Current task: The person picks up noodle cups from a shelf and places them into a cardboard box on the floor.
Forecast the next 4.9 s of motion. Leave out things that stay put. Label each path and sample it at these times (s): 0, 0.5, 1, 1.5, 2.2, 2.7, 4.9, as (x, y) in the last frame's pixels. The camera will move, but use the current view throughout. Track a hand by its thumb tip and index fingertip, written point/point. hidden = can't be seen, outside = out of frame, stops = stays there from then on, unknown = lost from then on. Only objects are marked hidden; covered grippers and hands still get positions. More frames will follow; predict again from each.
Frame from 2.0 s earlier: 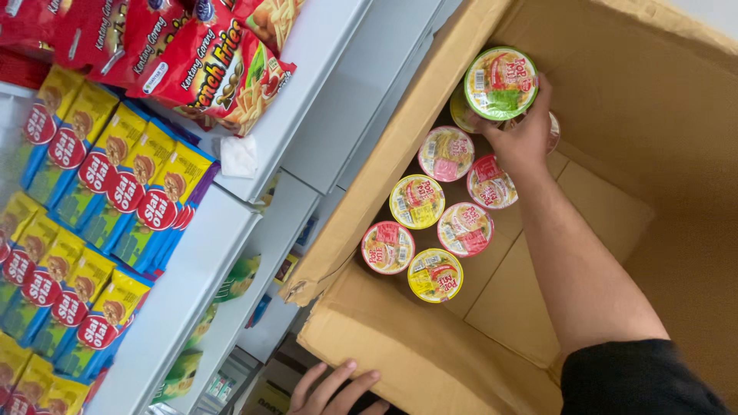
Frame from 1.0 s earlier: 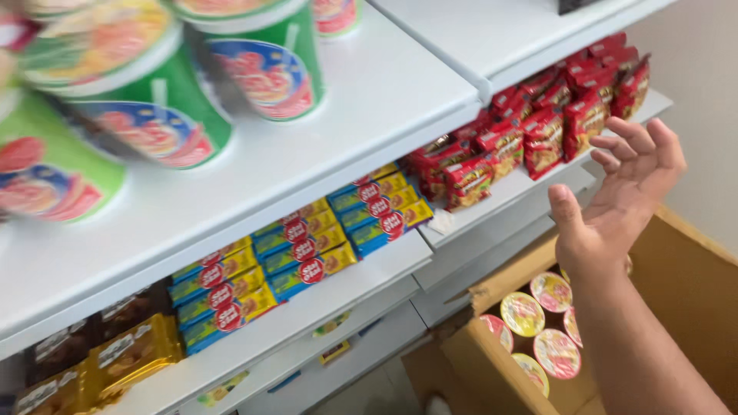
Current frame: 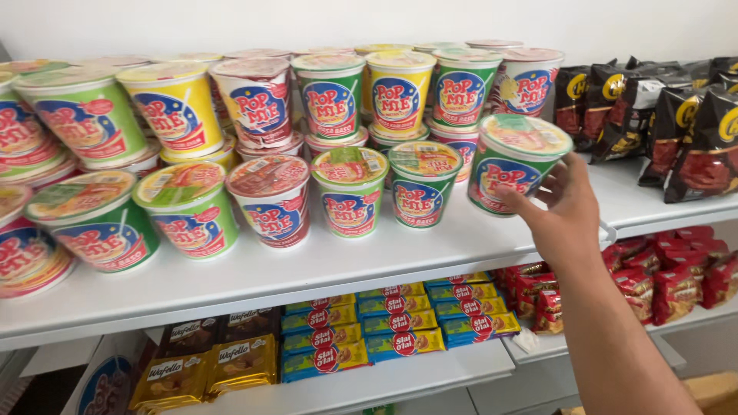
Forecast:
dark green noodle cup: (514, 165) (370, 177) (332, 157) (328, 158) (587, 312) outside hidden
right hand: (495, 197)/(548, 149) (355, 217)/(382, 138) (385, 147)/(376, 117) (382, 144)/(371, 114) (592, 379)/(624, 276) outside (645, 312)/(686, 258)

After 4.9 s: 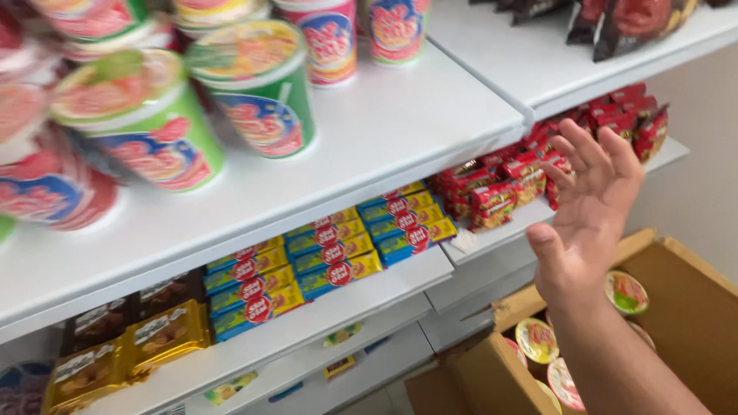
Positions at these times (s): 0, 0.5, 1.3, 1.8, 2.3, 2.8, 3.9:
dark green noodle cup: (256, 90) (244, 82) (30, 75) outside outside outside (571, 331)
right hand: (539, 227)/(597, 138) (226, 129)/(308, 38) outside/(63, 22) outside outside outside (551, 351)/(596, 320)

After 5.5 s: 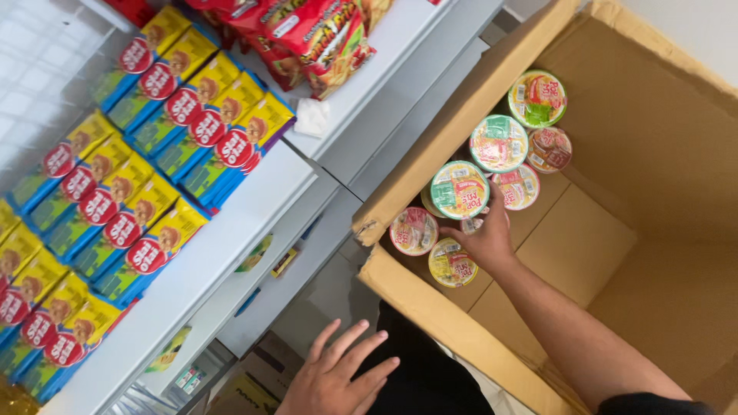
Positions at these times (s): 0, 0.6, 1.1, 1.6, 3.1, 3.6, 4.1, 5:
light green noodle cup: hidden hidden hidden hidden hidden hidden (250, 356) (417, 247)

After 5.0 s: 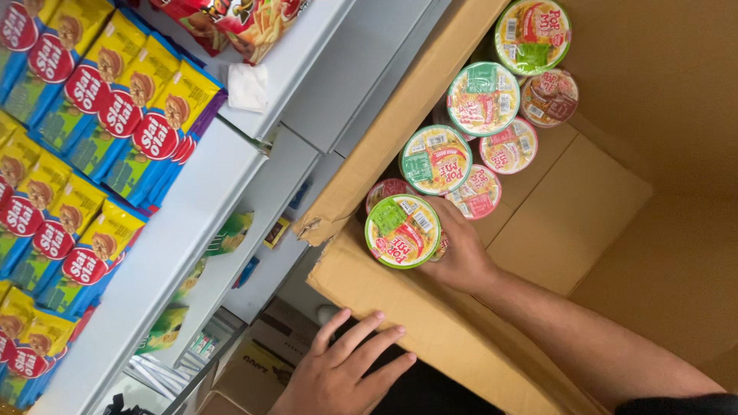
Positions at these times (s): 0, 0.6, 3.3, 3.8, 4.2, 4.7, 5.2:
light green noodle cup: (404, 232) (396, 219) hidden hidden hidden hidden hidden
left hand: (390, 371)/(413, 357) (396, 367)/(412, 357) outside unknown
right hand: (403, 256)/(415, 202) (396, 241)/(411, 200) unknown

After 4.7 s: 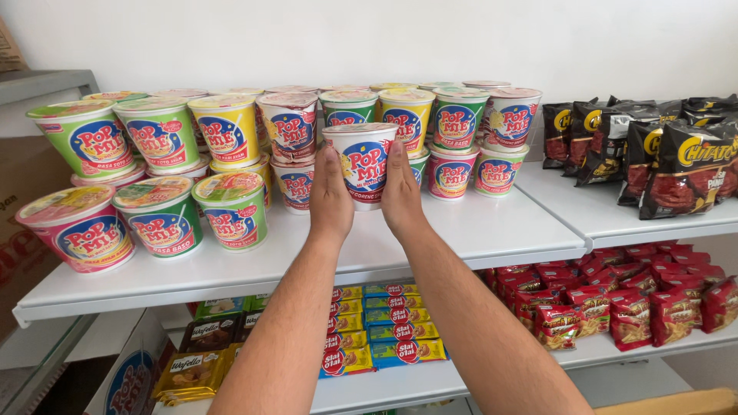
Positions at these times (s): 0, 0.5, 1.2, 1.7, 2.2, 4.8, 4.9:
maroon and white noodle cup: (362, 164) (468, 226) outside outside outside hidden hidden
light green noodle cup: (231, 209) (231, 209) hidden hidden hidden (287, 203) (311, 197)
left hand: (324, 144)/(342, 138) (424, 251)/(416, 218) outside outside outside unknown
right hand: (389, 139)/(385, 137) (465, 248)/(494, 194) outside outside outside (277, 231)/(310, 184) (302, 227)/(331, 181)

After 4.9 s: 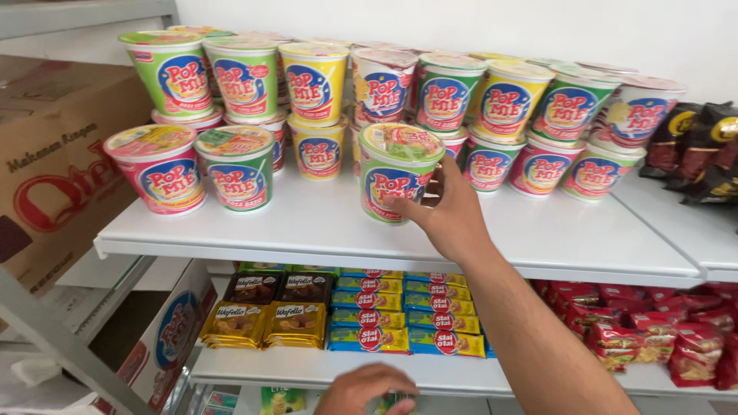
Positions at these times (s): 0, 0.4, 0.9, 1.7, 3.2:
light green noodle cup: (398, 172) (471, 160) (476, 138) (531, 205) outside
left hand: (419, 395)/(427, 380) (465, 152)/(430, 118) (443, 110)/(439, 93) (504, 207)/(489, 161) outside
right hand: (387, 205)/(421, 156) (458, 185)/(485, 137) (535, 122)/(511, 115) (518, 233)/(556, 173) outside

